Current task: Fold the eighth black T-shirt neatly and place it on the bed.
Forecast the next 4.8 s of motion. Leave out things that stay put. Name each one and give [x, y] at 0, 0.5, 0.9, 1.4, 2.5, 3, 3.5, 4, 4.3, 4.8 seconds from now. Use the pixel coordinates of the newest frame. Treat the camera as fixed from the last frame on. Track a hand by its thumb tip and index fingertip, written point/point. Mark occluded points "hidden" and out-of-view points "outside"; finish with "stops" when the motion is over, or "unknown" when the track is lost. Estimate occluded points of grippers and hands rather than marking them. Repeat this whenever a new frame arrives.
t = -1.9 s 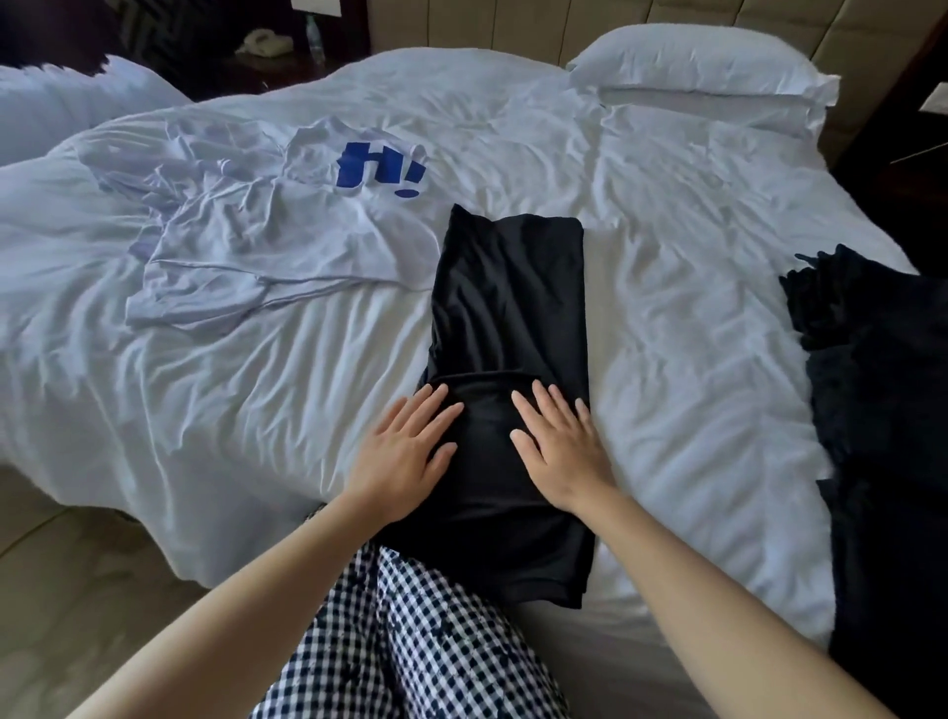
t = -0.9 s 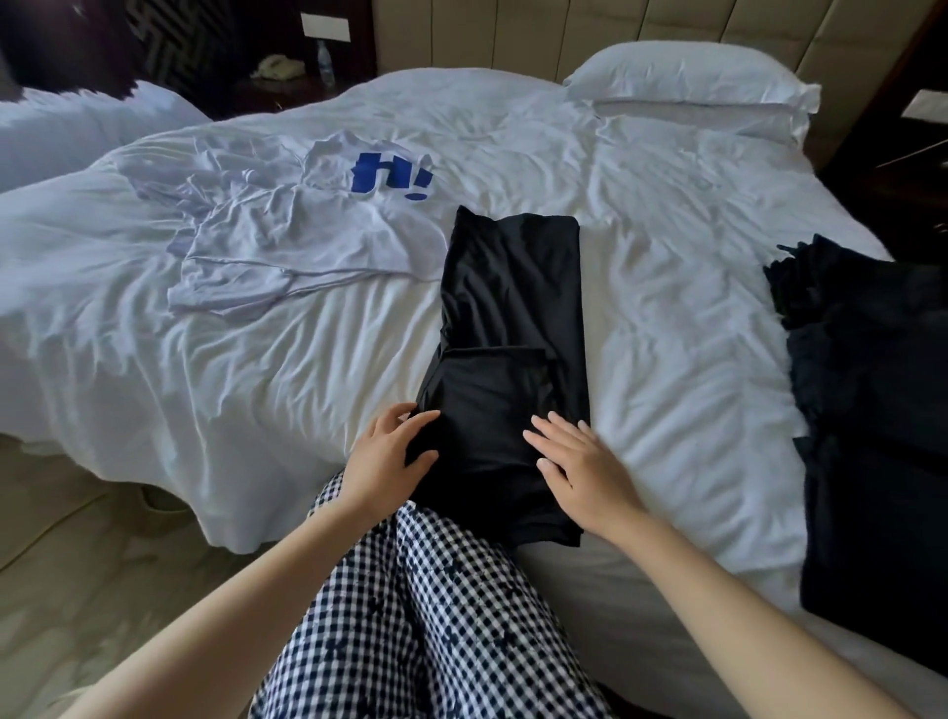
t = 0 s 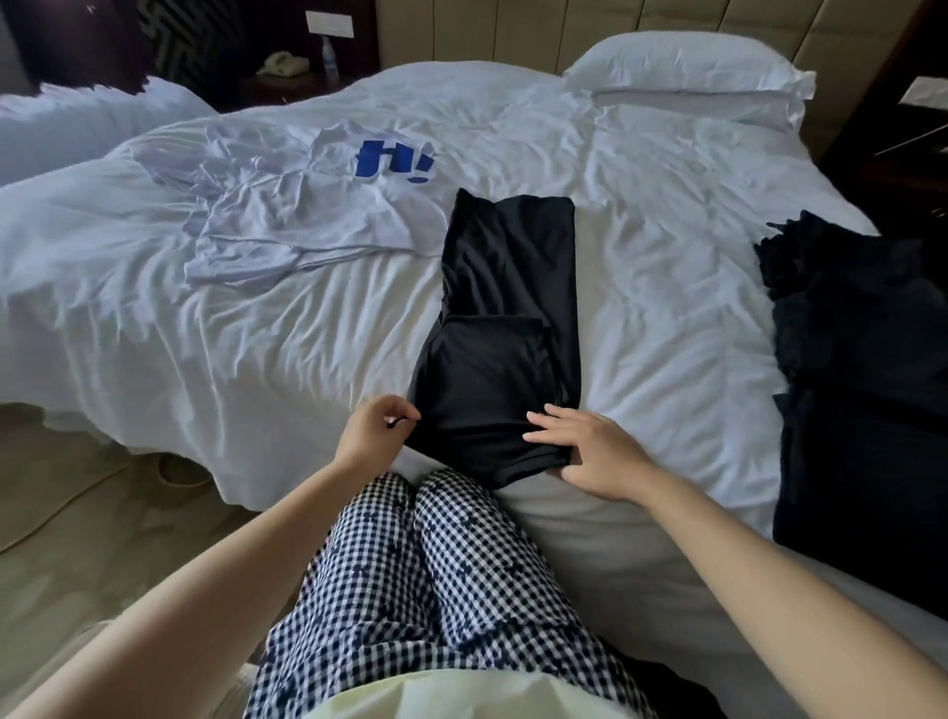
black T-shirt: [499, 341] [504, 336] [511, 348] [512, 292] [511, 283] [514, 285] [521, 279] [571, 192] [596, 171] [612, 148]
left hand: [408, 422]/[418, 419] [406, 454]/[424, 416] [421, 422]/[415, 423] [447, 251]/[444, 264] [440, 302]/[424, 282] [465, 355]/[467, 315] [455, 329]/[460, 316] outside/[486, 2] outside outside
right hand: [560, 467]/[522, 434] [557, 419]/[547, 427] [561, 413]/[574, 429] [576, 255]/[571, 284] [585, 326]/[593, 307] [567, 388]/[547, 351] [604, 331]/[588, 314] [735, 20]/[752, 5] outside outside

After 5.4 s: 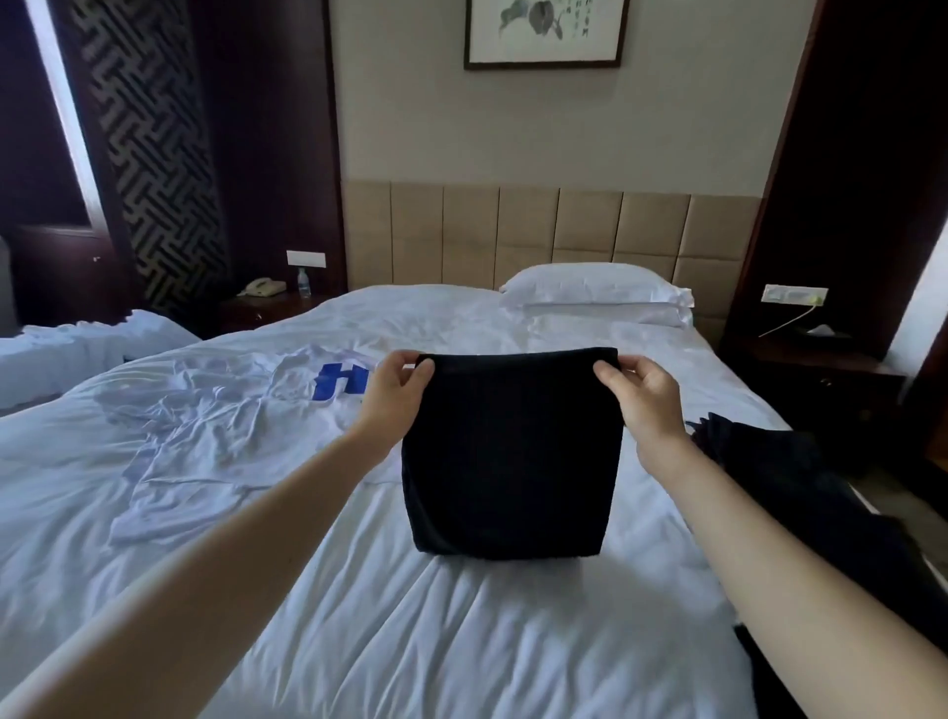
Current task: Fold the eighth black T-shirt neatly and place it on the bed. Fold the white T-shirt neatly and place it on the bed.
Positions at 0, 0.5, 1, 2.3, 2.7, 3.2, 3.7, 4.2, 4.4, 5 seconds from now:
black T-shirt: [511, 454] [505, 583] [501, 583] [528, 575] [721, 630] outside outside outside stops
left hand: [427, 358]/[427, 360] [435, 495]/[435, 501] [439, 509]/[441, 513] [454, 555]/[471, 517] [599, 571]/[616, 522] [810, 685]/[823, 619] [774, 704]/[770, 638] [768, 674]/[755, 626] [653, 618]/[646, 576] [357, 532]/[358, 496]
right hand: [598, 362]/[600, 362] [579, 503]/[580, 506] [563, 512]/[561, 523] [587, 562]/[578, 518] [795, 616]/[784, 555] outside outside [873, 688]/[862, 641] [721, 624]/[718, 576] [420, 507]/[410, 477]

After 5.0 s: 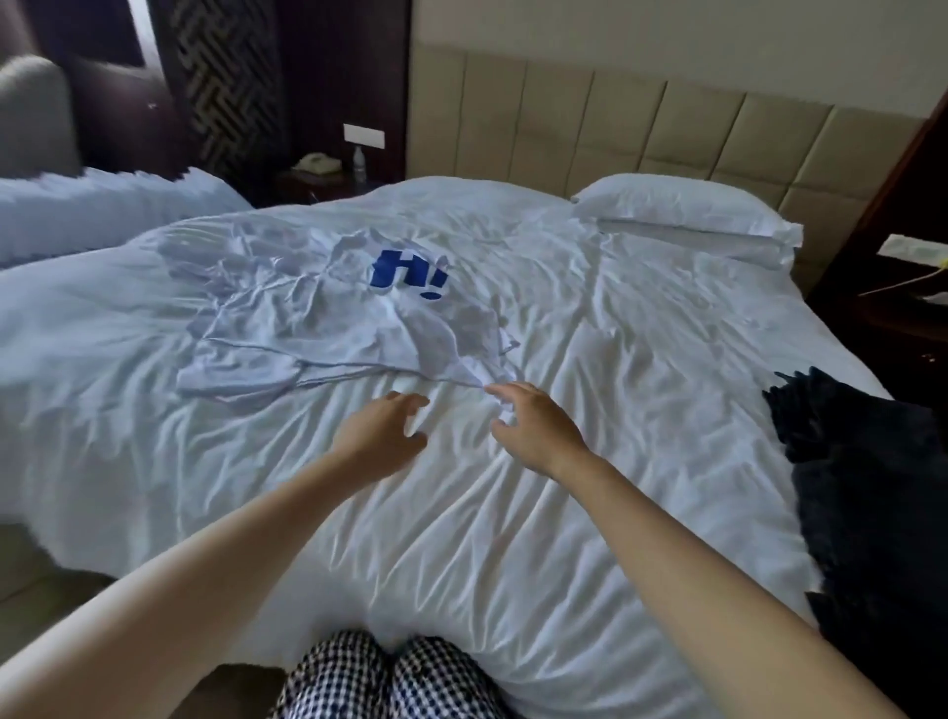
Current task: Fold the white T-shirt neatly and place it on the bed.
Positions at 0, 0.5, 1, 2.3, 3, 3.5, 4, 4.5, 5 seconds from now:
white T-shirt with black and purple lettering: [344, 334] [344, 334] [351, 350] [442, 463] [419, 479] [407, 470] [408, 476] [417, 475] [466, 489]
left hand: [423, 431]/[426, 394] [361, 382]/[361, 355] [348, 380]/[352, 367] [528, 540]/[509, 545] [360, 473]/[363, 459] [353, 452]/[324, 432] [358, 452]/[331, 453] [332, 425]/[318, 440] [416, 430]/[383, 449]
right hand: [495, 418]/[486, 384] [413, 369]/[413, 343] [402, 371]/[392, 362] [598, 526]/[614, 549] [425, 440]/[413, 437] [361, 382]/[347, 375] [369, 387]/[369, 377] [428, 336]/[420, 339] [586, 276]/[582, 287]

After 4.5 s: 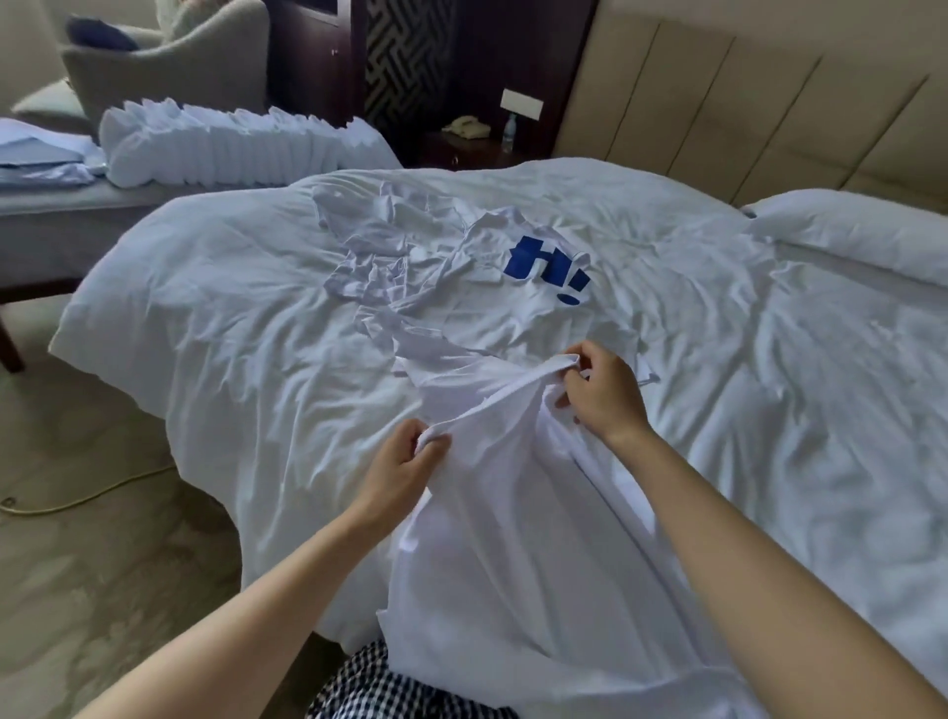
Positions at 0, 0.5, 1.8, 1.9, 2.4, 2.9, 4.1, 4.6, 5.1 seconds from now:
white T-shirt with black and purple lettering: [526, 526] [598, 588] outside outside outside outside [765, 586] [757, 610] [733, 573]
left hand: [445, 439]/[428, 454] [549, 491]/[504, 500] unknown
right hand: [570, 365]/[560, 367] [841, 361]/[827, 374] unknown

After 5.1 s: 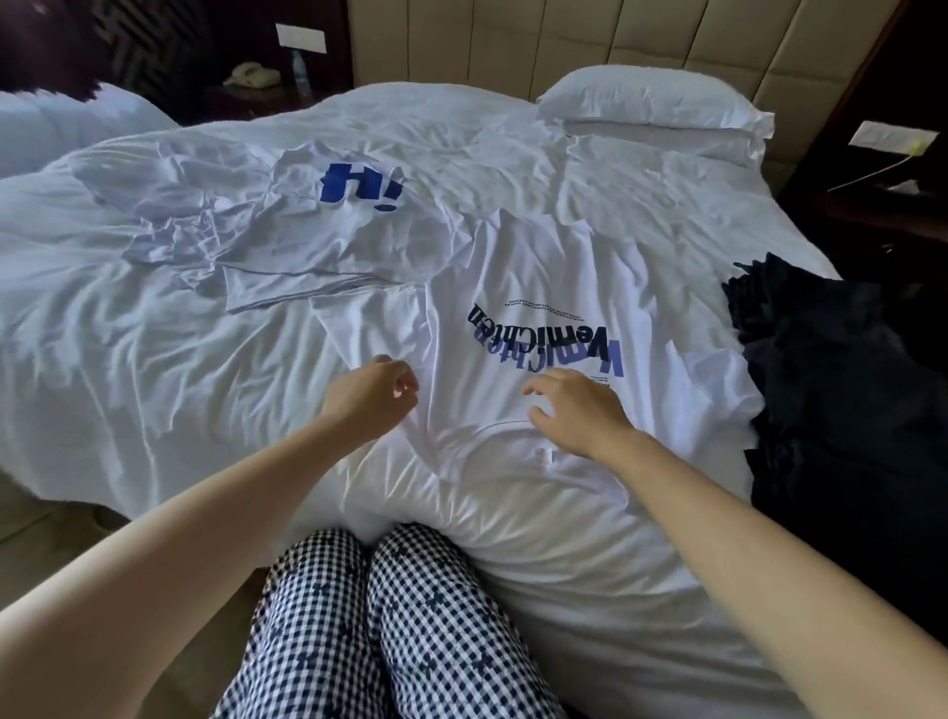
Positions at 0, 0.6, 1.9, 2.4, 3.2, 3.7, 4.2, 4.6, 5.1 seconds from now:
white T-shirt with black and purple lettering: [536, 348] [521, 331] [466, 317] [470, 329] [520, 344] [520, 344] [523, 350] [512, 349] [514, 349]
left hand: [407, 389]/[415, 389] [340, 309]/[331, 291] [243, 312]/[217, 318] [230, 328]/[233, 325] [382, 374]/[380, 354] [622, 422]/[617, 400] [691, 445]/[683, 440] [607, 380]/[606, 381] [662, 406]/[664, 377]
right hand: [535, 401]/[523, 388] [400, 290]/[392, 276] [307, 273]/[295, 279] [308, 302]/[298, 306] [438, 380]/[427, 362] [699, 411]/[675, 389] [732, 431]/[706, 406] [698, 410]/[685, 380] [685, 408]/[675, 391]

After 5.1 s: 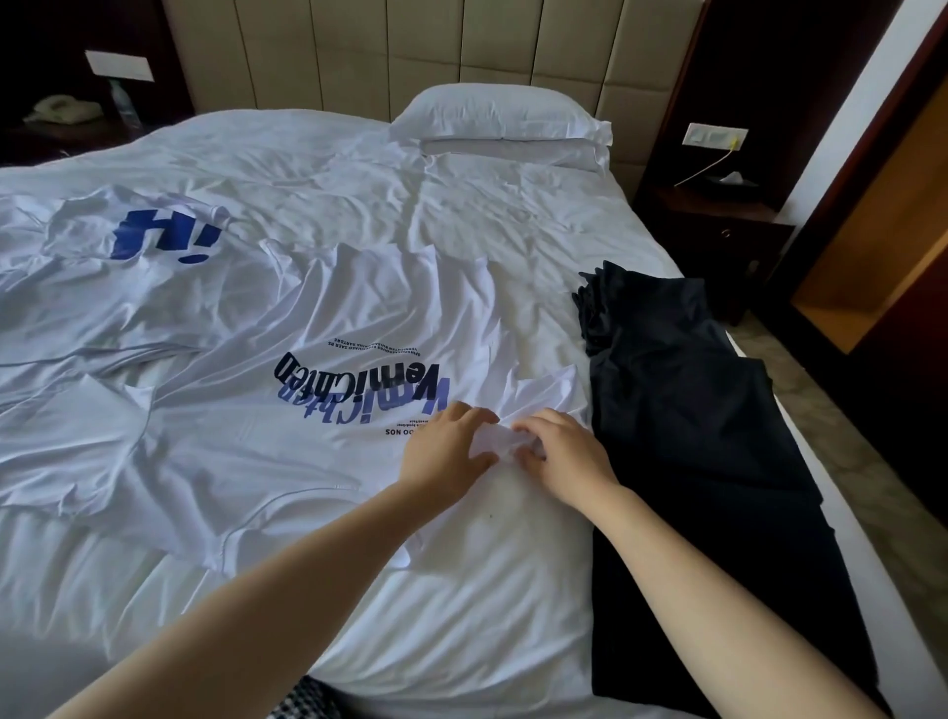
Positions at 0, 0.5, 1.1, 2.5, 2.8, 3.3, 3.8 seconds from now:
white T-shirt with black and purple lettering: [348, 403] [340, 401] [341, 399] [274, 404] [269, 417] [268, 414] [262, 409]
left hand: [494, 449]/[495, 415] [425, 394]/[431, 395] [438, 412]/[425, 423] [47, 498]/[48, 525] [101, 517]/[0, 487] [177, 565]/[185, 513] [171, 534]/[173, 540]
right hand: [520, 444]/[511, 426] [545, 420]/[542, 434] [506, 346]/[486, 346] [130, 462]/[113, 460] [259, 502]/[248, 502] [299, 575]/[260, 531] [325, 517]/[312, 539]

